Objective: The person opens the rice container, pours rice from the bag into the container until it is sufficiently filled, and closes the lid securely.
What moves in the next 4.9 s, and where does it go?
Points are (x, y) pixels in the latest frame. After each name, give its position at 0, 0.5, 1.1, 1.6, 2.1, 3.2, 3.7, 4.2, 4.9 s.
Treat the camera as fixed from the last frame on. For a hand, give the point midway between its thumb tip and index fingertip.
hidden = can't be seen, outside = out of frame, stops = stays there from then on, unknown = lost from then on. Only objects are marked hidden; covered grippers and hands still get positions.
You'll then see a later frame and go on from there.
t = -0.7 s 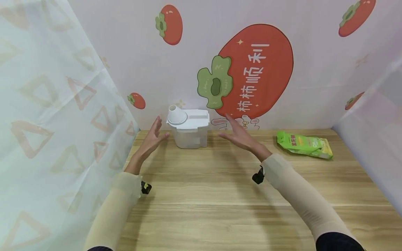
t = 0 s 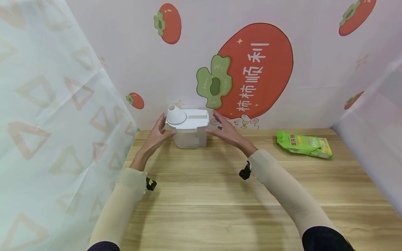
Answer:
white plastic rice container with spouted lid: (189, 129) (189, 129) (189, 129) (190, 129) (195, 131) (213, 136) (214, 138) stops
left hand: (168, 122) (169, 120) (174, 118) (174, 119) (180, 121) (198, 127) stops
right hand: (210, 119) (202, 118) (200, 118) (200, 119) (206, 120) (227, 127) (228, 129) (228, 130) (237, 131)

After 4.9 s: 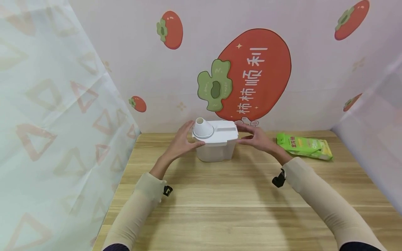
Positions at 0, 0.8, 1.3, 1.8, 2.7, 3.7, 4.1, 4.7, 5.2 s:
right hand: (237, 133) (236, 133) (235, 133) (236, 132) (241, 129) (238, 124) (230, 120) (226, 123) (228, 124)

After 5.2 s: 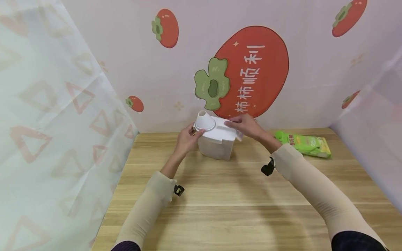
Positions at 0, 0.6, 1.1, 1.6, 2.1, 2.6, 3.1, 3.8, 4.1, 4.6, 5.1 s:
left hand: (201, 126) (201, 123) (206, 127) (213, 132) (211, 130) (209, 128) stops
right hand: (226, 123) (229, 128) (231, 126) (230, 134) (227, 134) (223, 135) (219, 136) (218, 137) (225, 129) (233, 127) (228, 128)

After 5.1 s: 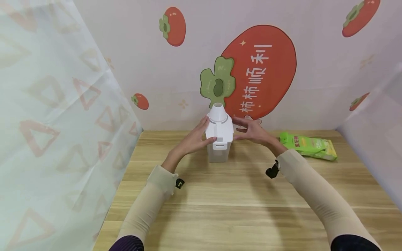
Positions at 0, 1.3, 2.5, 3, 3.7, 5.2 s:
right hand: (233, 128) (232, 127) (234, 127) (234, 127) (228, 116) (226, 116)

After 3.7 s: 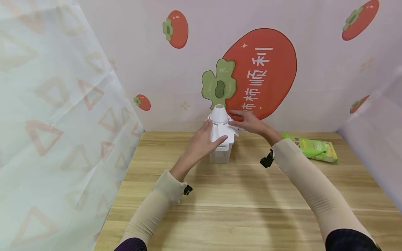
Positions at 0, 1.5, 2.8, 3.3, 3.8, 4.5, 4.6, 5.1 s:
left hand: (219, 128) (217, 131) (215, 131) (213, 129) (209, 126) (212, 128) (213, 129) (215, 130)
right hand: (229, 118) (227, 118) (234, 116) (234, 119) (233, 122) (237, 127) (239, 128) (241, 129)

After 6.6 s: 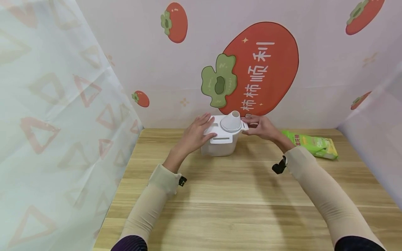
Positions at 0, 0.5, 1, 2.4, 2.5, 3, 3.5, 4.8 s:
right hand: (242, 127) (243, 126) (243, 126) (234, 123) (234, 124) (232, 128) (233, 132) (233, 132)

